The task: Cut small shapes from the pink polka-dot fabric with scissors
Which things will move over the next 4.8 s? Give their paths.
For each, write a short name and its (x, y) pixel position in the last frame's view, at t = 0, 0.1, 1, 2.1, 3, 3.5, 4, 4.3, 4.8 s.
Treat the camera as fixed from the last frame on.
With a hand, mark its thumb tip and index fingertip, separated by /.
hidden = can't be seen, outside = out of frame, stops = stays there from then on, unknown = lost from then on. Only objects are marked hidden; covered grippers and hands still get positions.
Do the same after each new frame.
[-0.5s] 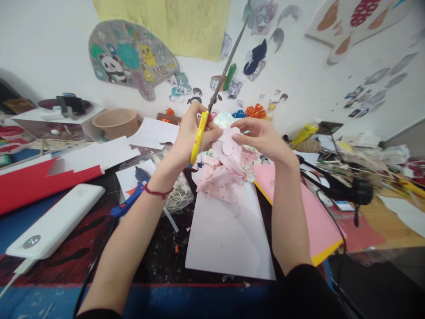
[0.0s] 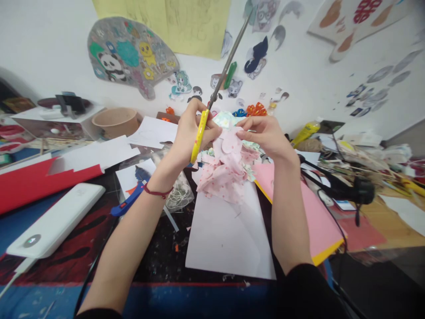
scissors with red and yellow handles: (212, 99) (212, 100) (208, 99) (220, 112) (201, 181) (189, 226) (214, 241) (213, 236) (216, 239)
pink polka-dot fabric: (224, 168) (224, 169) (225, 165) (226, 167) (240, 180) (236, 205) (240, 200) stops
small pink flower-shaped cutout: (230, 141) (230, 141) (237, 130) (235, 141) (245, 197) (236, 254) (239, 261) stops
left hand: (223, 133)/(207, 118) (223, 133)/(207, 118) (227, 121)/(206, 119) (231, 140)/(212, 124) unknown
right hand: (237, 135)/(245, 136) (236, 136)/(244, 136) (237, 131)/(237, 107) (232, 158)/(224, 133) (251, 207)/(249, 191) (241, 240)/(240, 240) (258, 251)/(255, 243) (250, 252)/(241, 240) (258, 257)/(242, 247)

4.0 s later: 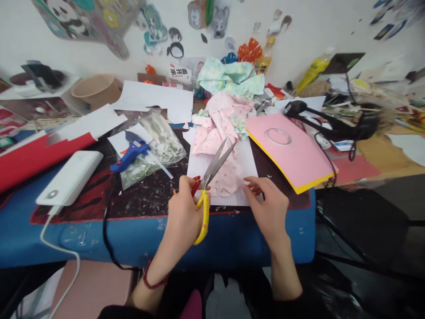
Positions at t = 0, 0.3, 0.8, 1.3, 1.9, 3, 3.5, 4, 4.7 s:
scissors with red and yellow handles: (204, 183) (202, 178) (206, 182) (206, 181) (203, 182) (189, 173) (179, 160) stops
left hand: (208, 192)/(197, 191) (209, 188)/(197, 188) (206, 194)/(199, 187) (209, 191)/(200, 188) (209, 190)/(198, 187) (195, 184)/(181, 180) (185, 171)/(180, 163) (237, 217)/(231, 189) (219, 188)/(222, 186)
right hand: (244, 186)/(242, 181) (238, 189)/(230, 181) (245, 192)/(231, 186) (246, 195)/(229, 188) (247, 196)/(229, 188) (246, 193)/(233, 186) (234, 182)/(223, 172) (236, 181)/(226, 172) (236, 180)/(227, 171)

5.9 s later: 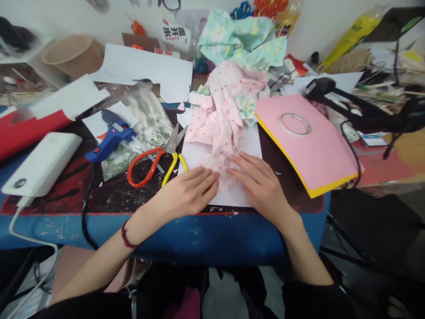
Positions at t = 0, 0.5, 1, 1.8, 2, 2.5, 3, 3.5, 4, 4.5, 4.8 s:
small pink flower-shaped cutout: (223, 176) (223, 176) (223, 176) (223, 176) (223, 176) (223, 176) (225, 173) (221, 166) (219, 164) (218, 166) (216, 181)
left hand: (209, 188)/(221, 183) (206, 186)/(216, 178) (219, 191)/(223, 174) (216, 190)/(224, 181) (221, 193)/(228, 183) (213, 190)/(223, 175) (214, 185)/(221, 174) (214, 172)/(216, 171) (215, 166)/(214, 168) (213, 172)/(212, 172) (206, 189)/(205, 180)
right hand: (243, 179)/(223, 171) (248, 180)/(224, 168) (245, 178)/(232, 170) (247, 182)/(228, 173) (250, 186)/(228, 178) (244, 181)/(231, 175) (241, 176)/(234, 173) (227, 173)/(223, 166) (226, 162)/(222, 167) (228, 168)/(222, 171) (235, 193)/(229, 190)

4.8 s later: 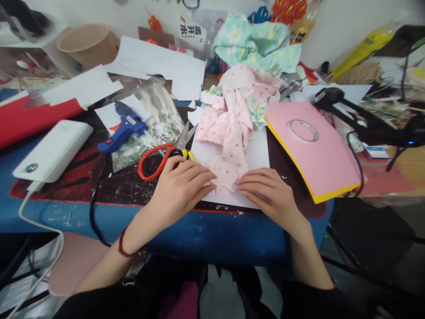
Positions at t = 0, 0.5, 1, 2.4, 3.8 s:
small pink flower-shaped cutout: (225, 180) (230, 179) (232, 182) (228, 167) (211, 145)
left hand: (216, 187)/(215, 179) (221, 185)/(223, 180) (225, 174)/(222, 176) (222, 164)/(221, 168) (200, 143)/(201, 145)
right hand: (243, 193)/(237, 190) (242, 192)/(236, 187) (242, 192)/(236, 186) (236, 191)/(231, 187) (226, 203)/(224, 181)

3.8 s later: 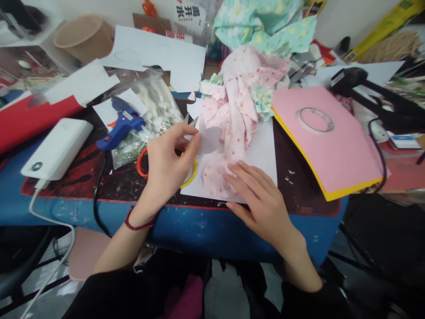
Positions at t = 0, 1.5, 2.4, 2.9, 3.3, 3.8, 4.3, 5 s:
small pink flower-shaped cutout: (210, 139) (221, 174) stops
left hand: (197, 138)/(199, 139) (212, 169)/(208, 174) (209, 170)/(203, 181) (207, 170)/(201, 181) (207, 173)/(201, 175) (220, 195)/(221, 174) (222, 186)/(224, 169) (211, 190)/(214, 174)
right hand: (227, 200)/(225, 178) (235, 170)/(237, 174) (233, 174)/(236, 179) (233, 174)/(235, 178) (236, 172)/(241, 177) (231, 192)/(219, 173) (233, 197)/(222, 181) (241, 192)/(233, 175)

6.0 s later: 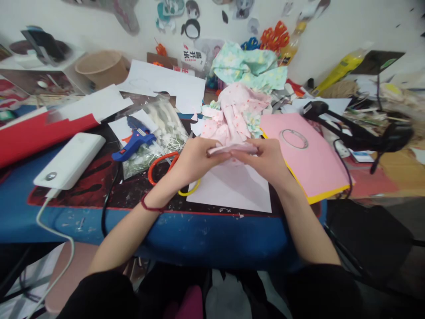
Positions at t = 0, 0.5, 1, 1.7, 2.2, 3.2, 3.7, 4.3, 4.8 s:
pink polka-dot fabric: (233, 128) (231, 128) (229, 127) (231, 128) (232, 125) (232, 126) (231, 143) stops
small pink flower-shaped cutout: (232, 152) hidden hidden hidden hidden hidden (226, 188) stops
left hand: (229, 155)/(217, 162) (228, 138)/(220, 141) (212, 121)/(206, 139) (223, 135)/(216, 138) (218, 131)/(214, 138) (224, 143)/(226, 136) (214, 172)/(223, 176) (181, 185)/(168, 177) (183, 174)/(172, 174)
right hand: (232, 153)/(236, 156) (229, 130)/(237, 143) (227, 144)/(235, 149) (233, 135)/(239, 150) (240, 130)/(241, 148) (252, 121)/(245, 138) (264, 173)/(234, 160) (236, 190)/(233, 167) (240, 189)/(236, 165)

